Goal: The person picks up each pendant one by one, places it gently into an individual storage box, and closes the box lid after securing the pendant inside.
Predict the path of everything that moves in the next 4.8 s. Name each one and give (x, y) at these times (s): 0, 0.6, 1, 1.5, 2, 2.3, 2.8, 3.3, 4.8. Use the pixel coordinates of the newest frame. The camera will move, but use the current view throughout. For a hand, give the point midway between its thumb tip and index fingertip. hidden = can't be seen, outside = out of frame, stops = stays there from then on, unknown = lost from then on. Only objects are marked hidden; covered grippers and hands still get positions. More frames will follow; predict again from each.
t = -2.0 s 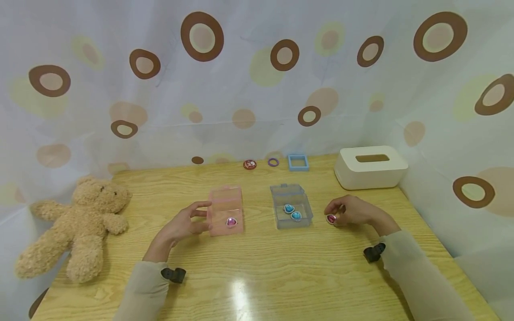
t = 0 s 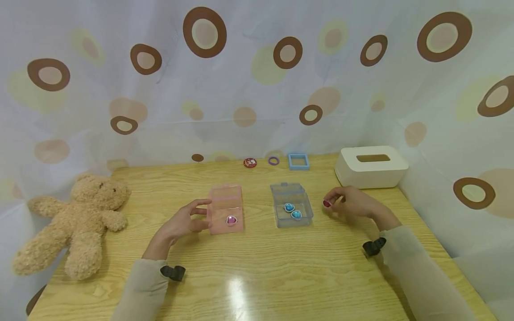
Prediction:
pink gem pendant: (327, 204) (315, 191) (301, 190) (280, 193) (259, 195) (247, 199) (234, 206) (229, 214) (219, 227)
right hand: (331, 203) (318, 192) (305, 191) (284, 194) (264, 195) (253, 199) (241, 206) (237, 214) (238, 208)

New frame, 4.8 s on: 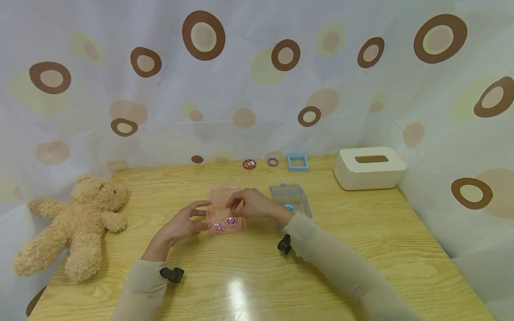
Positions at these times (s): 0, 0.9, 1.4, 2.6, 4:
right hand: (237, 209) (244, 193) (244, 194) (245, 184) (244, 193)

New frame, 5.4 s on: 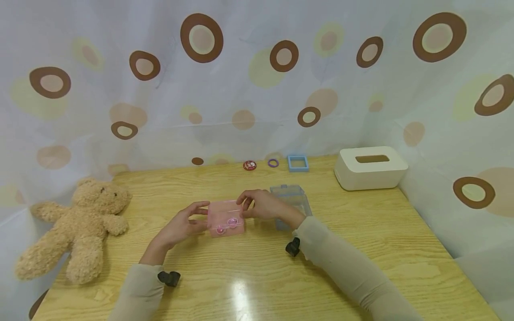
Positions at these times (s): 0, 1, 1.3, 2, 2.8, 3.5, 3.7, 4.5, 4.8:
left hand: (218, 211) (217, 199) (227, 197) (257, 200) (278, 208) (284, 213) stops
right hand: (246, 208) (261, 192) (272, 185) (293, 179) (305, 182) stops

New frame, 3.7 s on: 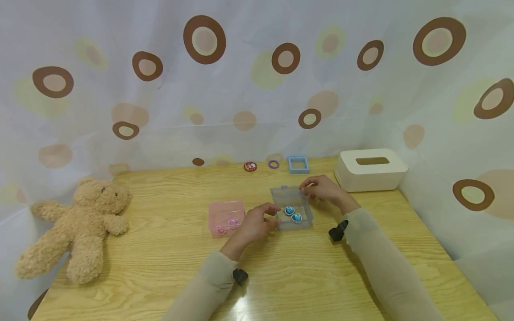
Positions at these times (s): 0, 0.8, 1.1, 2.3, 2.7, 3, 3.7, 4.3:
right hand: (305, 187) (304, 187) (305, 187) (307, 178) (308, 178) (311, 180) (314, 191) (313, 200)

